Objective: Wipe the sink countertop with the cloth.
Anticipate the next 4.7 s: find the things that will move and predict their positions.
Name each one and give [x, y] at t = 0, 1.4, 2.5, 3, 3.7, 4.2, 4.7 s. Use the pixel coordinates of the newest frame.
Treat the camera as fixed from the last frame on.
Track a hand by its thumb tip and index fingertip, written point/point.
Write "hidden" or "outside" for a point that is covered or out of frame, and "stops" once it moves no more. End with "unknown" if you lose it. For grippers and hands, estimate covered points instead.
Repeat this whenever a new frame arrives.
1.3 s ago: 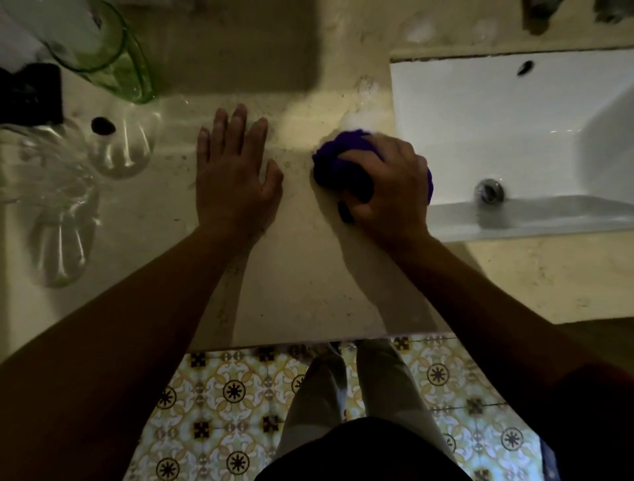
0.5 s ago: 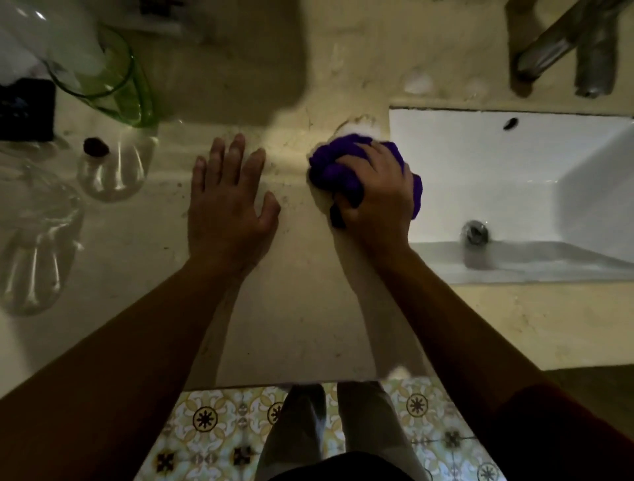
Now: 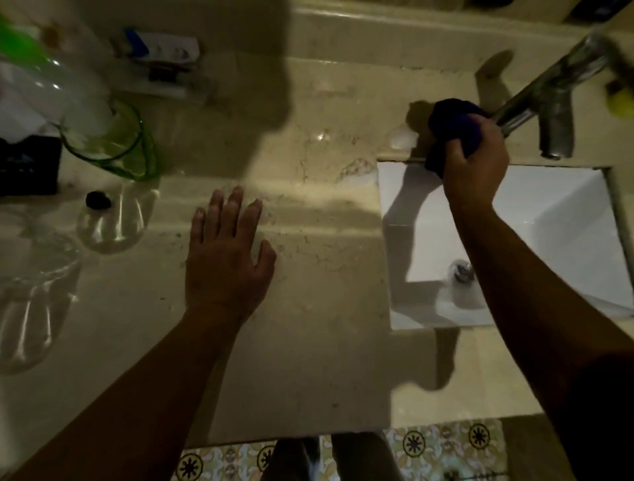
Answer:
purple cloth: [456, 132] [334, 188] [425, 120] [453, 114] [341, 157] [336, 225] [342, 124]
right hand: [452, 142]/[458, 123] [332, 174]/[334, 173] [447, 125]/[448, 105] [441, 115]/[460, 96] [345, 153]/[338, 142] [326, 251]/[326, 212] [331, 139]/[336, 115]

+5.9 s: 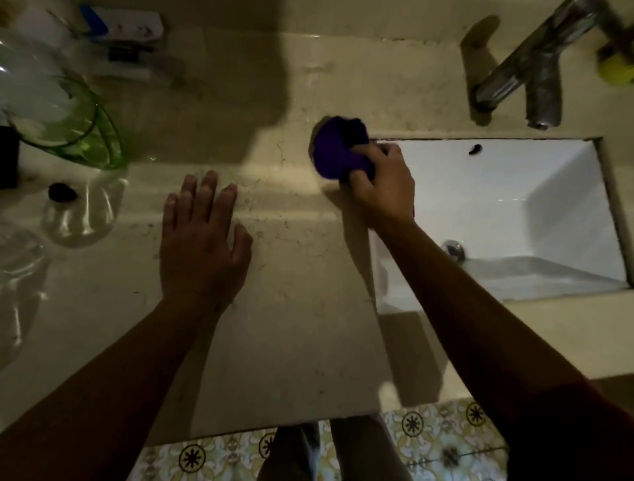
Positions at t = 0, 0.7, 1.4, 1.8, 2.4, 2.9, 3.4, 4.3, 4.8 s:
purple cloth: [342, 151] [418, 88] [328, 306] [351, 394] [369, 233] [334, 330] [303, 402] [479, 397] [312, 461]
left hand: [240, 224]/[227, 185] [239, 224]/[225, 185] [236, 222]/[225, 184] [237, 223]/[224, 184] [237, 224]/[225, 186] [237, 226]/[226, 184] [231, 298]/[215, 251] [243, 330]/[220, 274] [246, 362]/[228, 316]
right hand: [352, 171]/[353, 151] [410, 78]/[424, 62] [324, 338]/[312, 307] [337, 441]/[323, 413] [345, 178]/[355, 152] [288, 352]/[289, 319] [270, 452]/[262, 417] [452, 399]/[469, 370] [295, 461]/[283, 412]

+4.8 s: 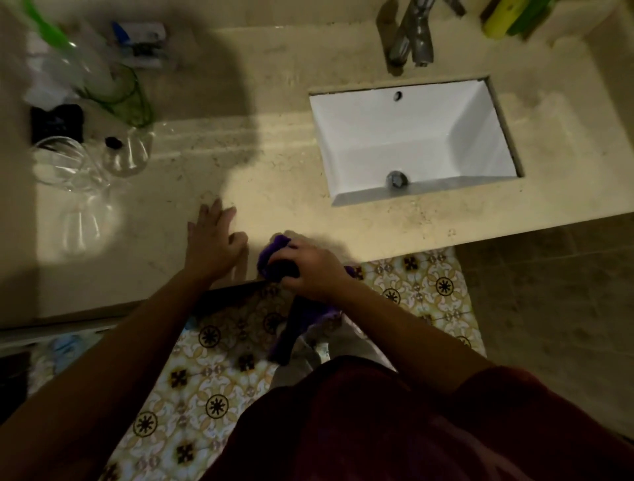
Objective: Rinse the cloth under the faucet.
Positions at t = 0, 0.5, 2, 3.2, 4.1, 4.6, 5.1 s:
purple cloth: [292, 283] [291, 256] [493, 295] [499, 247] [441, 117] [453, 82] [415, 104]
left hand: [245, 234]/[231, 213] [296, 240]/[295, 230] [474, 270]/[446, 244] [490, 220]/[430, 187] [418, 95]/[423, 69] [406, 92]/[405, 113] [404, 74]/[393, 97]
right hand: [281, 280]/[271, 257] [279, 280]/[274, 217] [566, 266]/[531, 245] [580, 206]/[497, 184] [467, 117]/[451, 95] [458, 91]/[456, 66] [436, 91]/[432, 77]

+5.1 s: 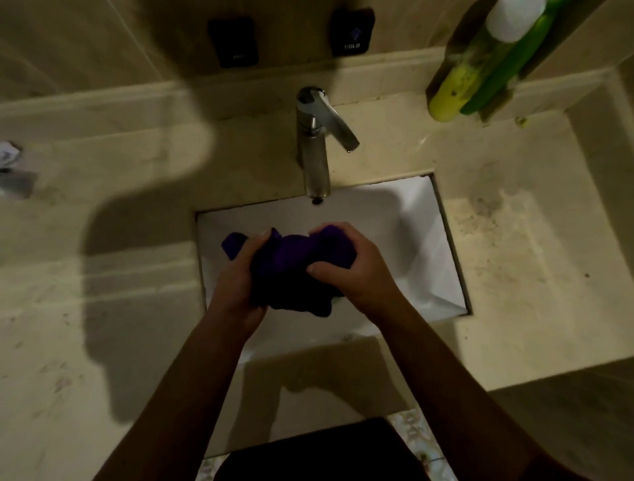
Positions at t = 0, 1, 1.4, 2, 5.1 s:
purple cloth: [292, 270] [319, 258] [323, 248] [335, 272] [336, 252]
chrome faucet lever: [334, 122] [334, 122] [334, 125] [330, 107] [328, 104]
left hand: [273, 234]/[283, 237] [301, 237]/[305, 228] [308, 228]/[311, 215] [318, 250]/[324, 247] [318, 230]/[334, 232]
right hand: [309, 267]/[313, 235] [327, 150]/[332, 105] [328, 139]/[325, 106] [330, 143]/[342, 95] [340, 194]/[332, 216]

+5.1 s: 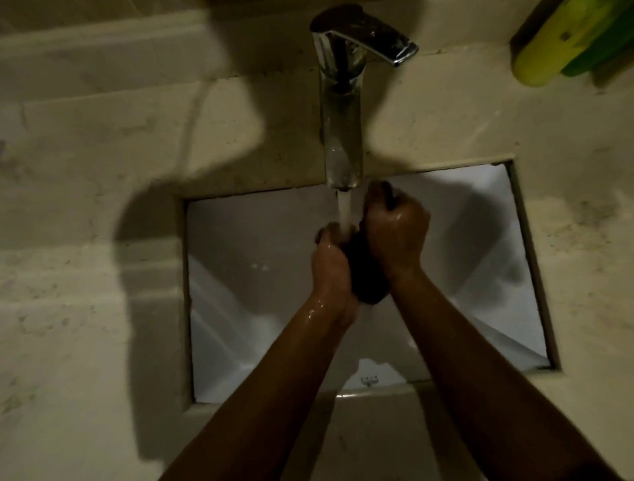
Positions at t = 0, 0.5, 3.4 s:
left hand: [342, 231]/[364, 236] [357, 230]/[371, 243] [336, 192]/[347, 213]
right hand: [376, 183]/[363, 213] [382, 198]/[372, 219] [382, 237]/[383, 230]

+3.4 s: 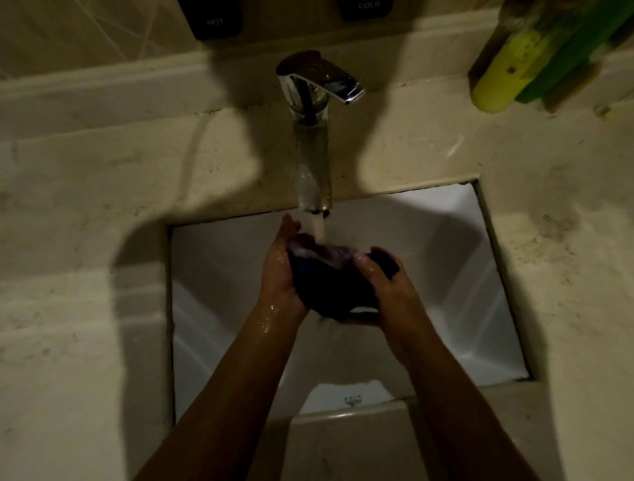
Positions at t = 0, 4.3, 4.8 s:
left hand: [312, 215]/[328, 234] [305, 239]/[329, 237] unknown
right hand: [355, 256]/[360, 249] [338, 225]/[327, 223] [340, 226]/[333, 249]

